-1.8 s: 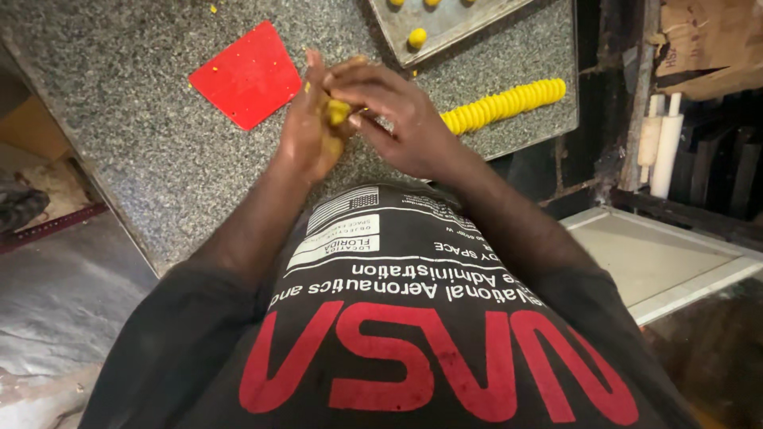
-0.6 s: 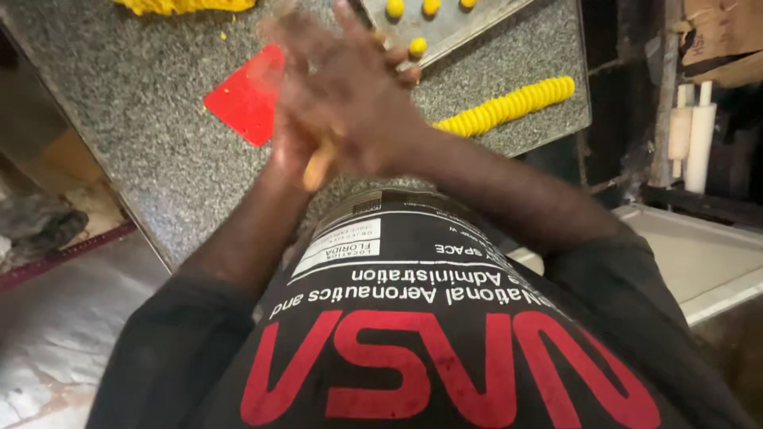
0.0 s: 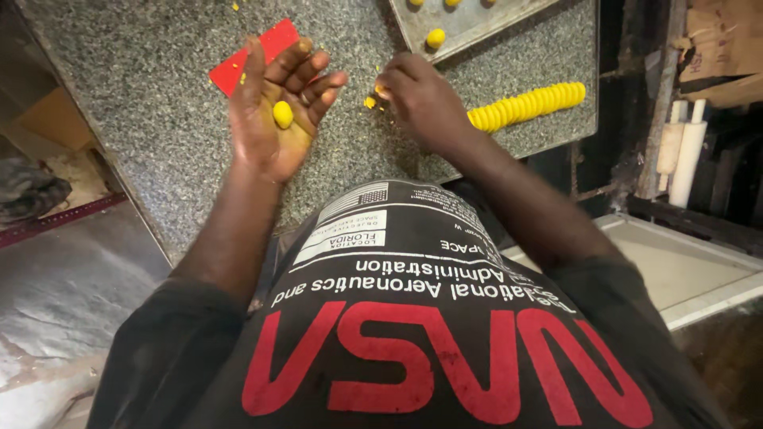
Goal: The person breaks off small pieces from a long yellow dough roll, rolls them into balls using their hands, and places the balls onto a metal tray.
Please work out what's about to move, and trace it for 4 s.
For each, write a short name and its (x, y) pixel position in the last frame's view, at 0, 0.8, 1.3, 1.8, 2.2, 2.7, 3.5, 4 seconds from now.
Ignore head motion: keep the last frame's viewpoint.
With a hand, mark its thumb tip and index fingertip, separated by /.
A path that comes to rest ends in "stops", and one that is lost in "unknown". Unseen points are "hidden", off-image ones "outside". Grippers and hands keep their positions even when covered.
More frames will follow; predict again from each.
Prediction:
yellow dough ball: (283, 114) hidden hidden hidden hidden outside hidden hidden
left hand: (245, 45)/(310, 48) (320, 111)/(341, 30) (351, 41)/outside (296, 26)/outside (298, 9)/(363, 15) (282, 35)/(304, 47) (340, 58)/(351, 75) (377, 82)/(389, 93)
right hand: (382, 94)/(376, 82) (319, 161)/(297, 62) (322, 124)/(315, 17) (347, 102)/(349, 35) (376, 89)/(345, 49) outside (440, 140)/(444, 105) (427, 125)/(432, 106)

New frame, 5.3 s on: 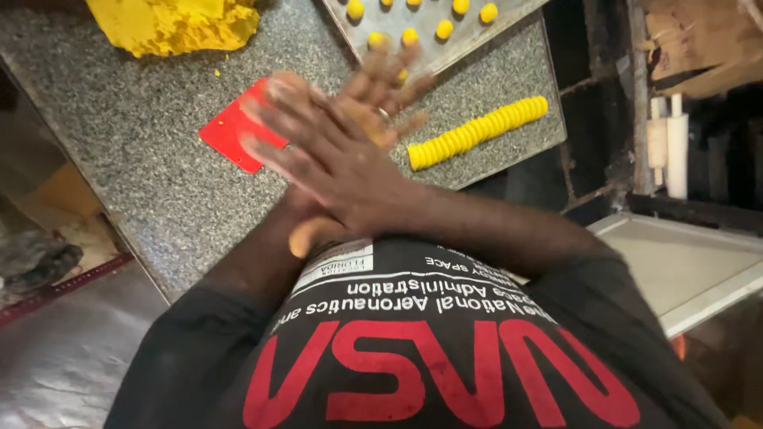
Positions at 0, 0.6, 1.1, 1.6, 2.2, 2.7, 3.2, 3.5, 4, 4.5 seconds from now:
yellow dough ball: hidden hidden hidden hidden hidden hidden hidden (414, 157) (414, 163) (343, 141)
small yellow dough scrap: (345, 141) (345, 141) (345, 141) (345, 141) (345, 141) (345, 141) (353, 146) (392, 114) (400, 139) hidden
left hand: (300, 84)/(392, 47) (328, 91)/(404, 65) (288, 80)/(377, 55) (289, 85)/(383, 82) (365, 93)/(378, 80) (271, 102)/(281, 103) (283, 105)/(293, 111) (298, 117)/(308, 125) (309, 118)/(317, 126) (328, 101)/(365, 98)
right hand: (306, 217)/(280, 111) (324, 170)/(315, 73) (333, 210)/(300, 112) (441, 102)/(421, 27) (396, 89)/(355, 97) unknown

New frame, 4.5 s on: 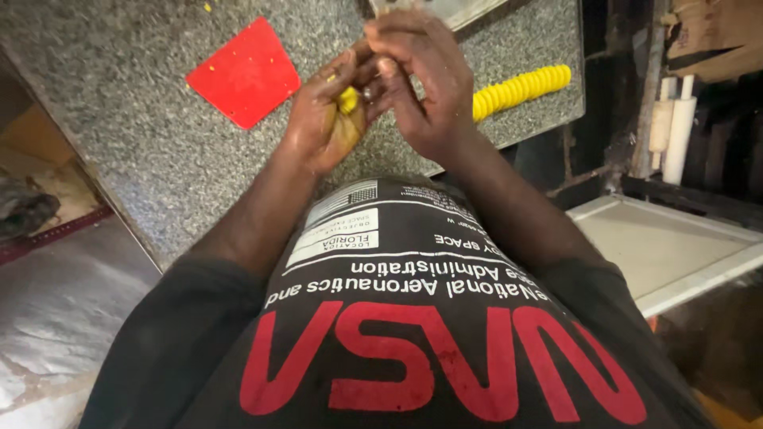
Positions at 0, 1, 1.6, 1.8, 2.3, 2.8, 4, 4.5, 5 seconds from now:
yellow dough ball: (348, 100) hidden hidden hidden (347, 167) hidden hidden outside hidden
left hand: (333, 52)/(375, 51) (293, 84)/(398, 34) (275, 93)/(324, 85) (286, 114)/(317, 117) (298, 125)/(354, 107) (343, 108)/(402, 25) (373, 23)/outside (329, 70)/(348, 70) (299, 112)/(318, 113)
right hand: (372, 71)/(360, 35) (335, 212)/(317, 105) (392, 125)/(390, 115) (419, 111)/(413, 93) (351, 171)/(347, 160) (417, 211)/(357, 117) (516, 153)/(460, 61) outside (502, 15)/outside

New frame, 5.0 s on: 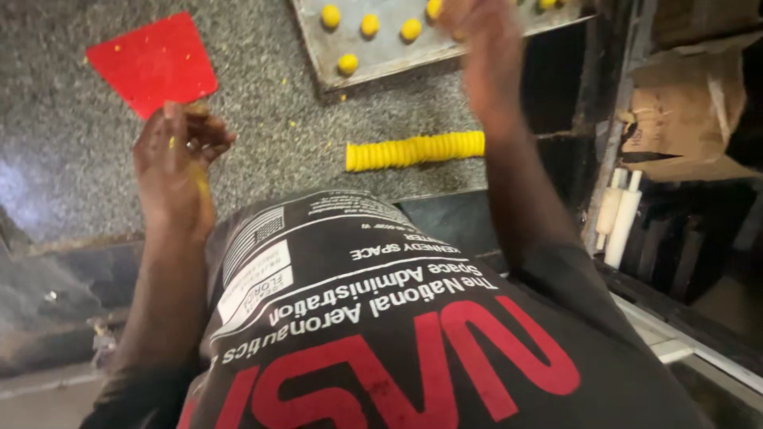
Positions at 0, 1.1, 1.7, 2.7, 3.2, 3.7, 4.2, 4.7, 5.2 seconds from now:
yellow dough ball: hidden hidden hidden hidden hidden hidden (335, 131) (329, 127) (265, 130)
left hand: (168, 110)/(201, 116) (274, 81)/(309, 26) (192, 82)/(310, 14) (217, 73)/(326, 23) (216, 22)/(265, 33) (142, 81)/(184, 96) (243, 87)/(280, 101) (205, 70)/(239, 88) (266, 71)/(304, 61)
right hand: (408, 70)/(418, 56) (249, 176)/(209, 47) (234, 202)/(183, 57) (286, 227)/(224, 133) (409, 9)/(366, 21) (447, 52)/(458, 30) (336, 139)/(345, 135) (339, 147)/(341, 117) (268, 134)/(260, 112)

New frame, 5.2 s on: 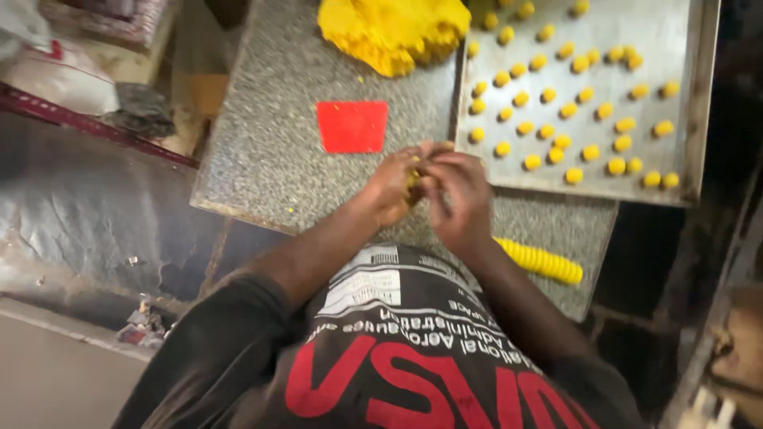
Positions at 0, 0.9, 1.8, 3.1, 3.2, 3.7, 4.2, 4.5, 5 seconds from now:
left hand: (426, 145)/(452, 149) (433, 122)/(512, 115) (421, 118)/(503, 130) (349, 131)/(363, 148) (361, 136)/(374, 154) (411, 154)/(424, 176) (442, 134)/(504, 137) (445, 141)/(504, 115) (422, 125)/(492, 122)
right hand: (425, 176)/(427, 161) (401, 196)/(426, 126) (443, 180)/(455, 106) (599, 183)/(607, 175) (499, 231)/(510, 211) (461, 210)/(474, 203) (415, 201)/(425, 132) (424, 213)/(428, 118) (414, 224)/(428, 129)

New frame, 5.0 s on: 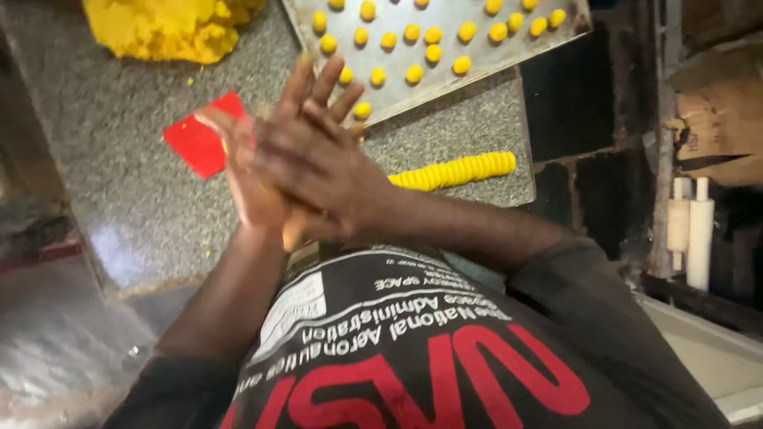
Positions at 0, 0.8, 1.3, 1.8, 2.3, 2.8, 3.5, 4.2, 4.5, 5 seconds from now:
yellow dough ball: hidden hidden hidden hidden (380, 164) (311, 170) hidden hidden (245, 194) (177, 236)
left hand: (225, 106)/(309, 56) (249, 105)/(321, 43) (233, 75)/(270, 82) (185, 119)/(213, 130) (233, 123)/(258, 138) (254, 106)/(320, 81) (221, 132)/(290, 66) (212, 134)/(280, 88) (185, 148)/(244, 134) (104, 194)/(154, 191)
right hand: (273, 225)/(216, 117) (268, 175)/(237, 91) (392, 51)/(353, 62) unknown

